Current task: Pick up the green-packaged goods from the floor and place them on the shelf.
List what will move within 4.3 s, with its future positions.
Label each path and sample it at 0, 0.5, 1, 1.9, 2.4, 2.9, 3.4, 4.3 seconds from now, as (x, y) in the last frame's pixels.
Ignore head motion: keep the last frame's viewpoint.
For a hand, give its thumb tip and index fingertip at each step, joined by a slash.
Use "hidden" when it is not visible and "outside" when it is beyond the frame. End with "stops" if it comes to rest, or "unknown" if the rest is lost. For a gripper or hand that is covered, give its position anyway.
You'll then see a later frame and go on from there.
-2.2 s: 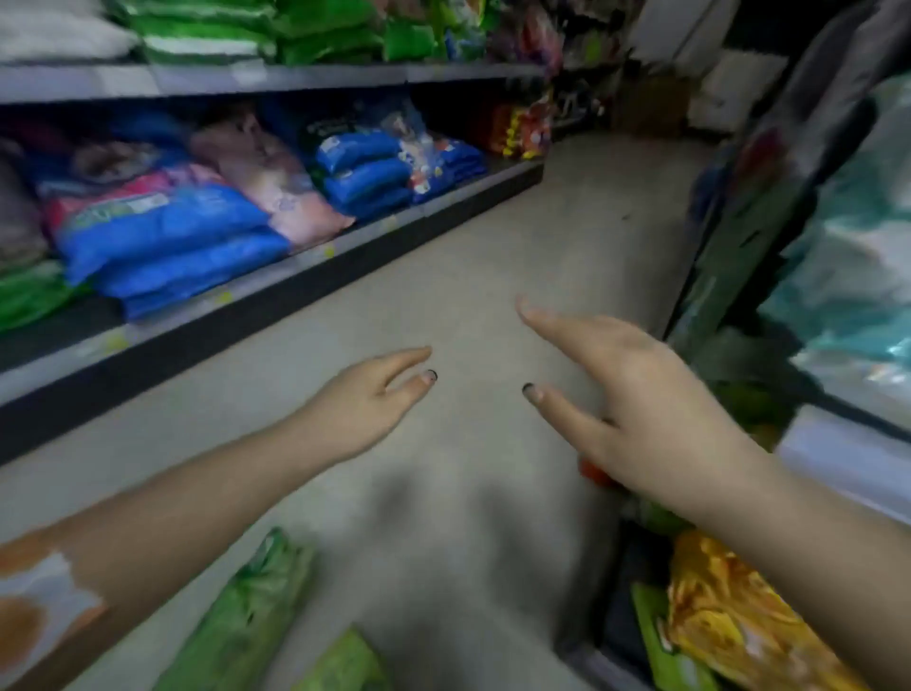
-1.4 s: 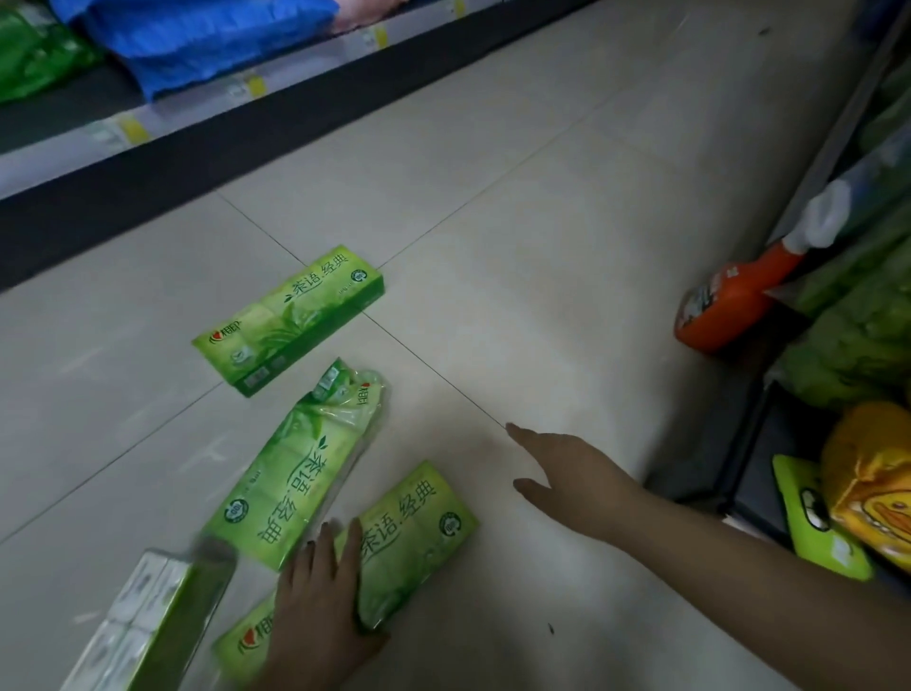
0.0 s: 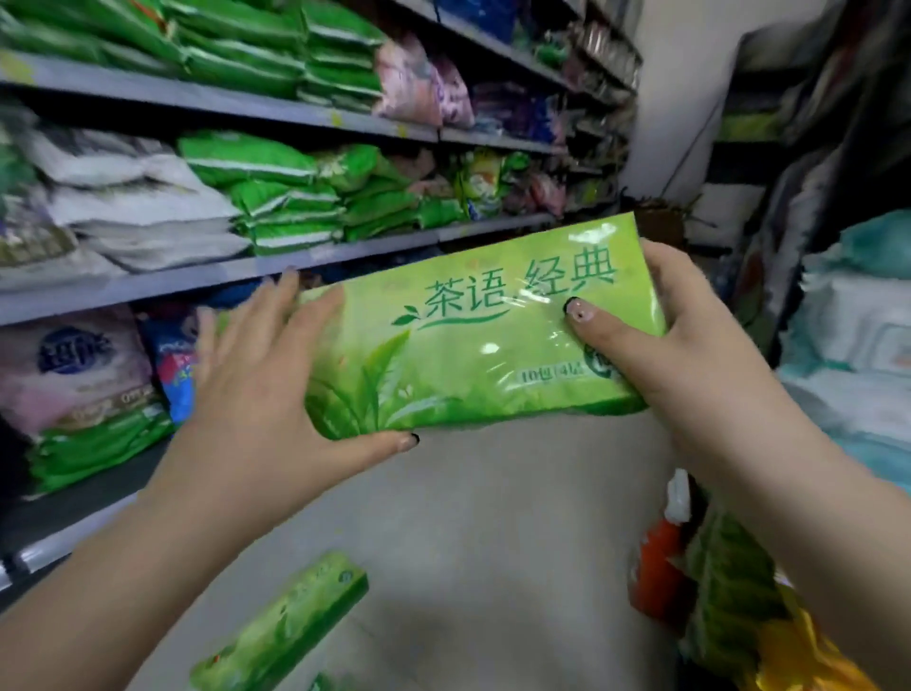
green tissue multipack: (455, 331) outside outside outside outside outside outside hidden
left hand: (412, 444)/(342, 286) (415, 135)/(307, 15) outside outside outside outside outside unknown

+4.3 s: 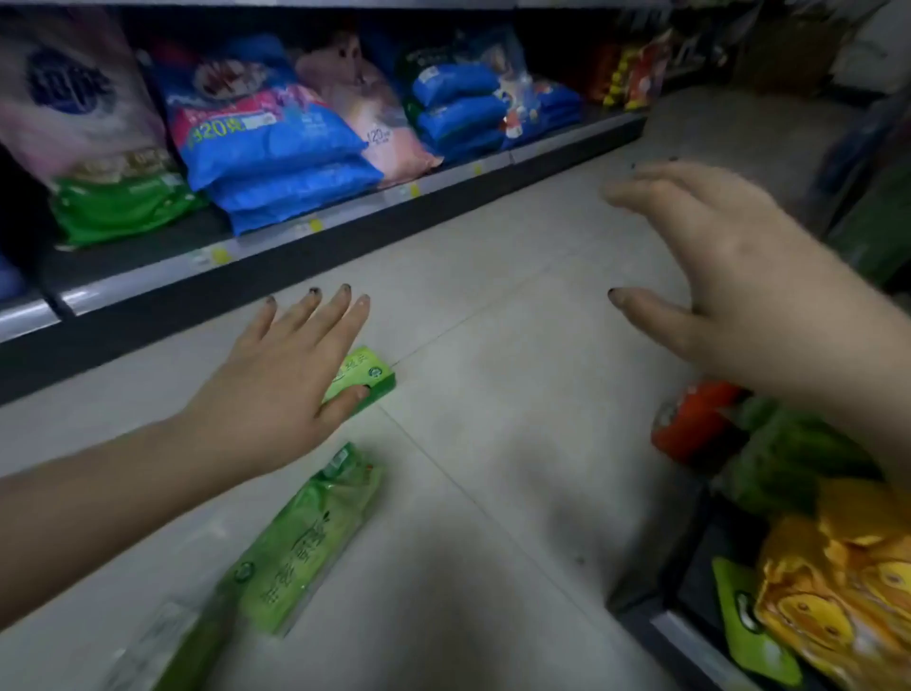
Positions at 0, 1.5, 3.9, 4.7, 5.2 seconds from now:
green tissue multipack: (171, 648) outside hidden hidden hidden

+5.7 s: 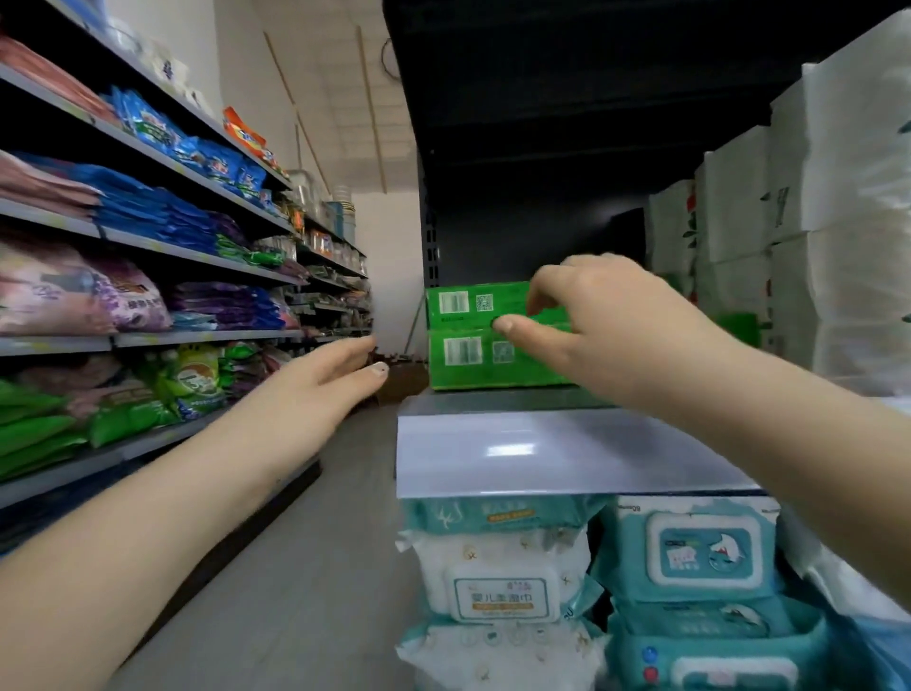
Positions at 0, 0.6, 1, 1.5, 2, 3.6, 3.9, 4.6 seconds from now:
green tissue multipack: hidden outside outside outside outside outside outside (397, 177)

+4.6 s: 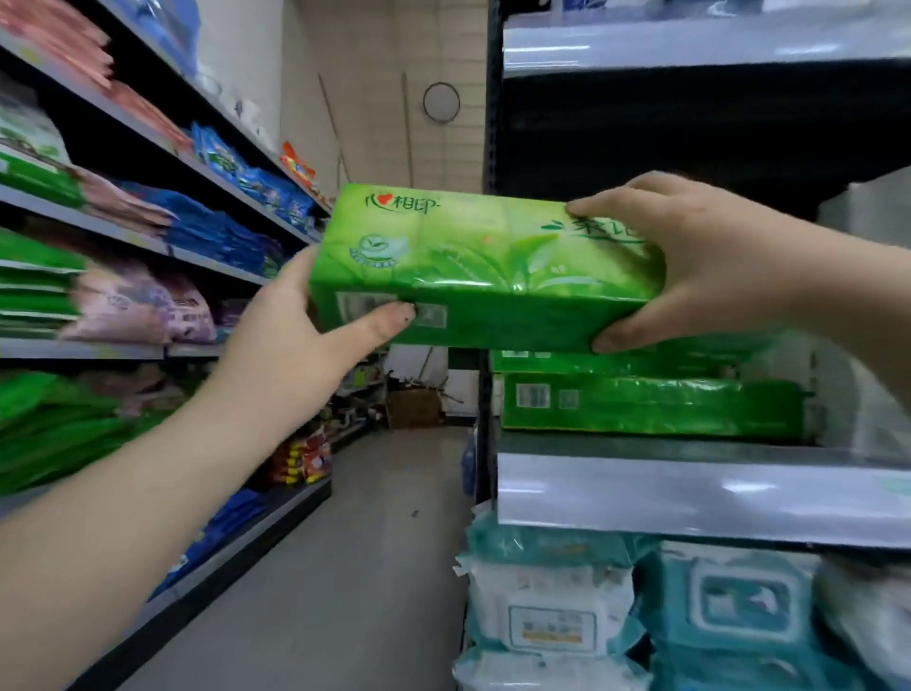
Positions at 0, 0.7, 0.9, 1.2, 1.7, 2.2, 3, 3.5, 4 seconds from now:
green tissue multipack: (534, 278) (646, 350) stops
left hand: (417, 315)/(387, 276) (533, 350)/(524, 347) (534, 350)/(527, 340) (540, 373)/(516, 349) (363, 545)/(334, 467) outside unknown
right hand: (592, 356)/(553, 200) (657, 361)/(655, 329) (657, 362)/(659, 329) (655, 363)/(654, 314) (360, 541)/(375, 444) outside unknown

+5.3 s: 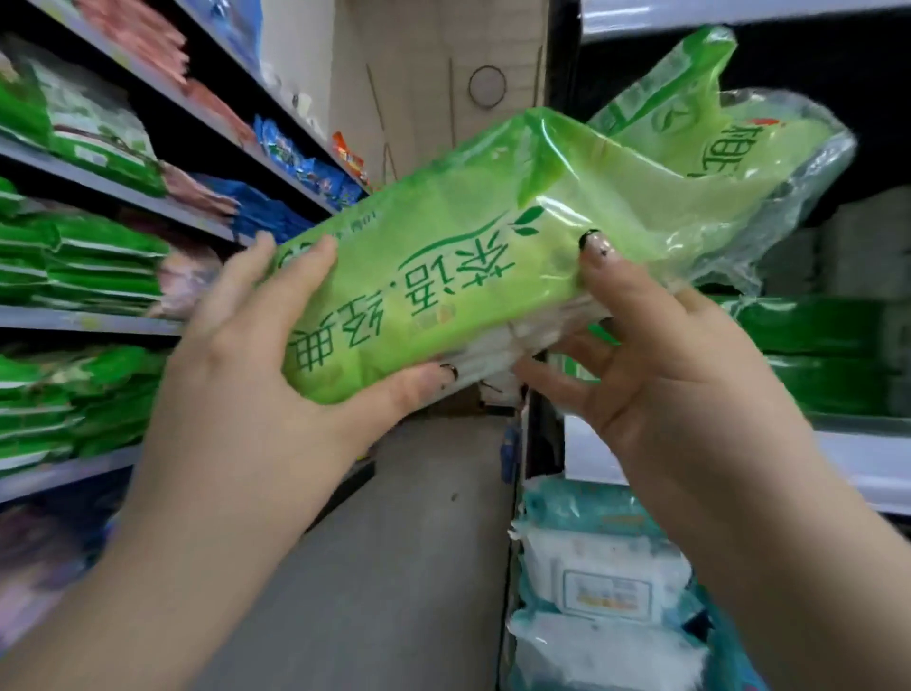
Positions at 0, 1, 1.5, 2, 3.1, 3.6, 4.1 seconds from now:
opened green tissue multipack with loose wrapper: (527, 249) (749, 363) (722, 379) (709, 383) (581, 402) hidden hidden
left hand: (456, 381)/(326, 219) (692, 353)/(653, 315) (670, 355)/(619, 338) (643, 362)/(581, 321) outside/(234, 589) outside unknown
right hand: (590, 248)/(562, 267) (829, 356)/(857, 304) (816, 345)/(855, 269) (800, 351)/(835, 276) outside/(393, 564) outside unknown

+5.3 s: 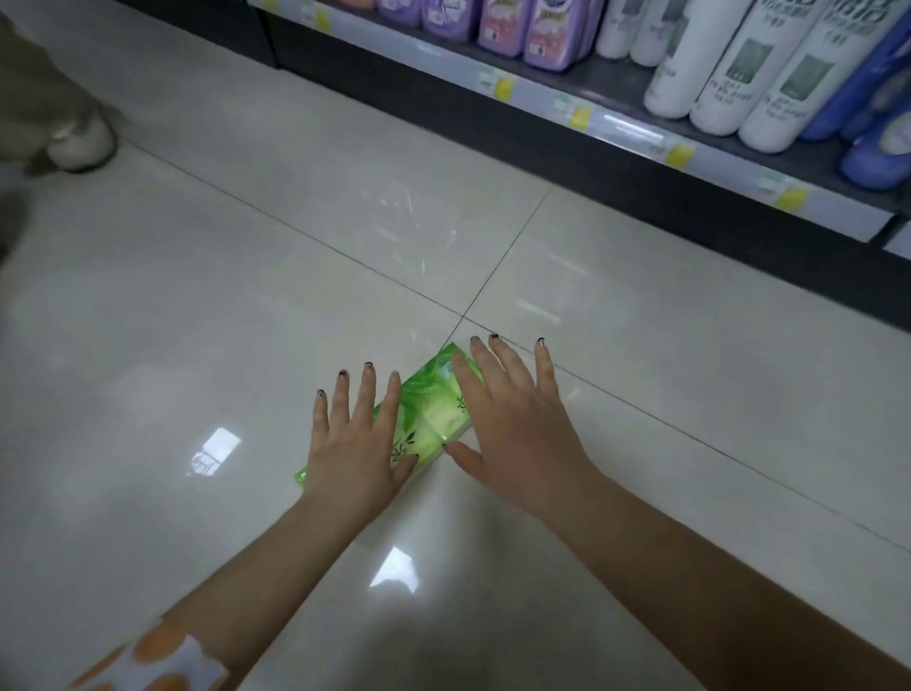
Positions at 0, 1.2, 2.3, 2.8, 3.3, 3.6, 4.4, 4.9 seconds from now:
green tissue multipack: (406, 425) (491, 393) hidden hidden hidden hidden hidden hidden
left hand: (406, 476)/(383, 388) (495, 470)/(456, 355) unknown
right hand: (453, 459)/(469, 371) (589, 479)/(630, 386) unknown

